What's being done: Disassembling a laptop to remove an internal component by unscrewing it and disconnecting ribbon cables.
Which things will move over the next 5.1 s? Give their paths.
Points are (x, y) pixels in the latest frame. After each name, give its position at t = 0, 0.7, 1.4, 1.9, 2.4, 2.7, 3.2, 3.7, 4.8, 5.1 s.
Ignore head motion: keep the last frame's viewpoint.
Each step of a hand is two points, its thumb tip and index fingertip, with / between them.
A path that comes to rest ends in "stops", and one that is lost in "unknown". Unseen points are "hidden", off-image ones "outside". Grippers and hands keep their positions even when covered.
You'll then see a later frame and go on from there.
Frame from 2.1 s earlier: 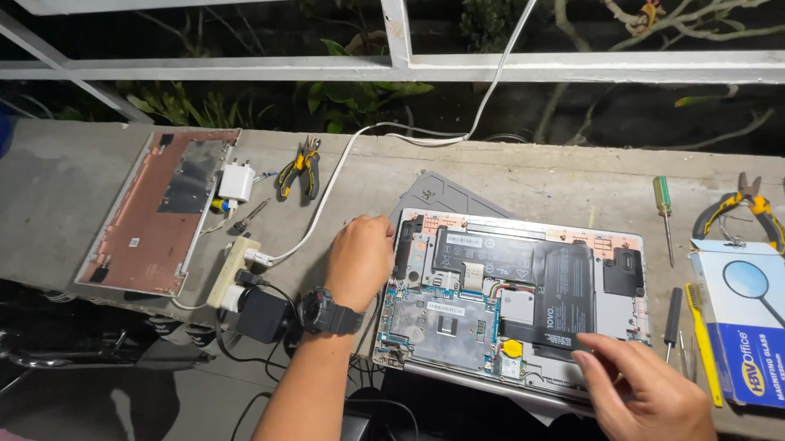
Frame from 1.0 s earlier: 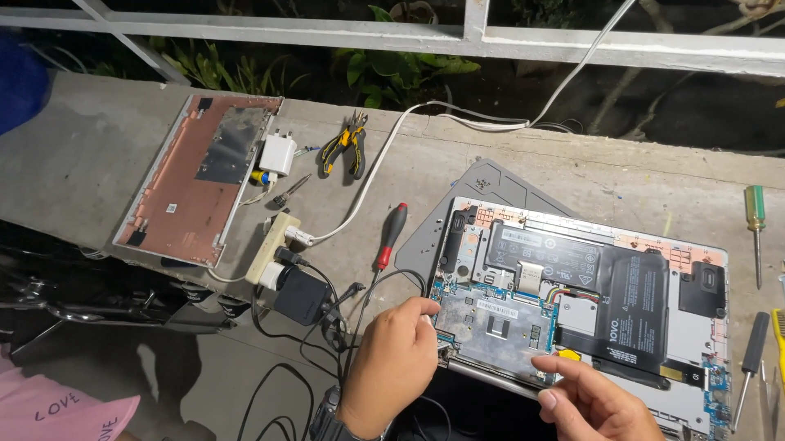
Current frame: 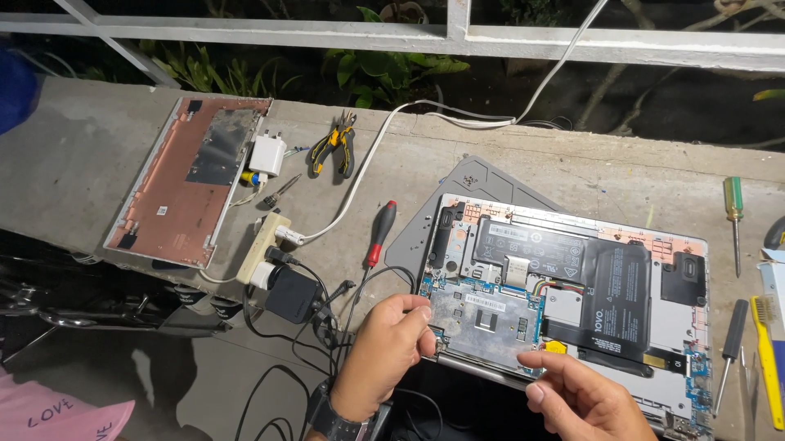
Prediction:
left hand: (424, 311)/(433, 307) (426, 304)/(436, 308) (430, 308)/(436, 306) (433, 309)/(434, 306) (431, 310)/(434, 308) (431, 311)/(434, 309) (432, 312)/(432, 312) (433, 314)/(433, 312) (464, 359)/(484, 321) (471, 365)/(485, 321)
right hand: (533, 392)/(517, 360) (535, 376)/(531, 367) (530, 373)/(532, 362) (551, 359)/(546, 344) (557, 329)/(535, 316) (553, 329)/(532, 314) (550, 332)/(532, 315) (551, 333)/(535, 315) (547, 337)/(524, 312) (544, 338)/(523, 310)

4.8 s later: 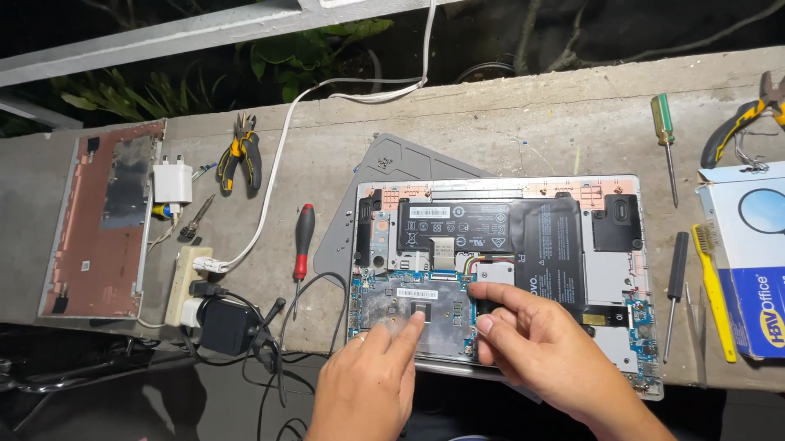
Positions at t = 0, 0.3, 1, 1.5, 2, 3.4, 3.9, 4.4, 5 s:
silver metal shield plate: (417, 316) (417, 316) (417, 316) (417, 316) (417, 316) (417, 316) (417, 316) (420, 314) (412, 338)
left hand: (407, 356)/(420, 313) (416, 359)/(421, 312) (420, 357)/(421, 311) (410, 348)/(405, 299) (397, 349)/(390, 290) (388, 339)/(399, 290) (386, 342)/(394, 278) (392, 342)/(388, 271) (374, 331)/(382, 300)
right hand: (481, 319)/(462, 293) (478, 320)/(460, 291) (478, 322)/(460, 288) (473, 345)/(474, 303) (449, 349)/(457, 288) (452, 351)/(459, 293) (454, 351)/(462, 293) (455, 353)/(465, 292) (461, 343)/(461, 329)

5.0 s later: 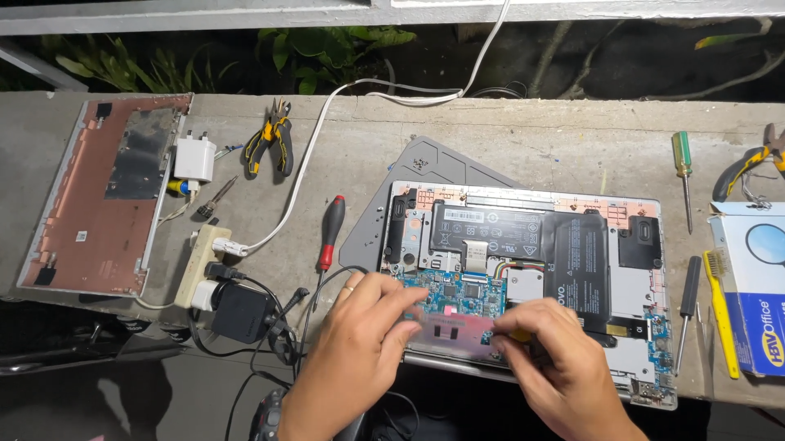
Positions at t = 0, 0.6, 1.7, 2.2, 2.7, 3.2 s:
silver metal shield plate: (446, 334) (446, 362) (442, 363) (440, 363) (443, 327) (458, 299)
left hand: (414, 324)/(424, 294) (405, 363)/(409, 342) (393, 366)/(398, 339) (374, 357)/(379, 359) (385, 303)/(389, 296) (383, 344)/(385, 333)
right hand: (494, 342)/(498, 329) (489, 374)/(493, 386) (495, 390)/(496, 385) (488, 382)/(495, 388) (498, 332)/(499, 317) (519, 310)/(517, 298)

